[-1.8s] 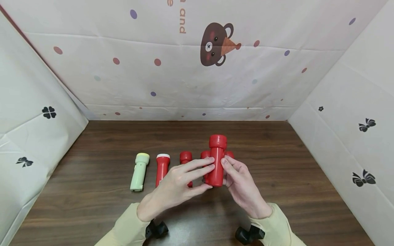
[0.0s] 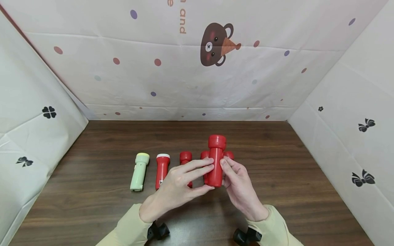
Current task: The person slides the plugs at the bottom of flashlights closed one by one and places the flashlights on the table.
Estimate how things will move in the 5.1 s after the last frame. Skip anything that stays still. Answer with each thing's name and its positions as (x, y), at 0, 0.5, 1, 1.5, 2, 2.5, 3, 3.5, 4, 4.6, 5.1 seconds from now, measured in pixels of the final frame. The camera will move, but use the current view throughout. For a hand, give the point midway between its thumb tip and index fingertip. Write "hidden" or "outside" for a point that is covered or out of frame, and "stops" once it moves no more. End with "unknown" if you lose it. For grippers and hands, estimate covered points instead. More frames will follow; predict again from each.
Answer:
red flashlight: (216, 161) (215, 161) (215, 161) (216, 160) (212, 162) (207, 166) (209, 164) (217, 162) (230, 163) (244, 160) (249, 163)
left hand: (215, 180) (215, 180) (215, 179) (215, 179) (206, 164) (200, 155) (206, 153) (213, 151) (226, 149) (240, 148) (246, 152)
right hand: (217, 161) (217, 162) (217, 161) (216, 159) (214, 160) (209, 165) (211, 164) (218, 162) (231, 160) (244, 159) (250, 162)

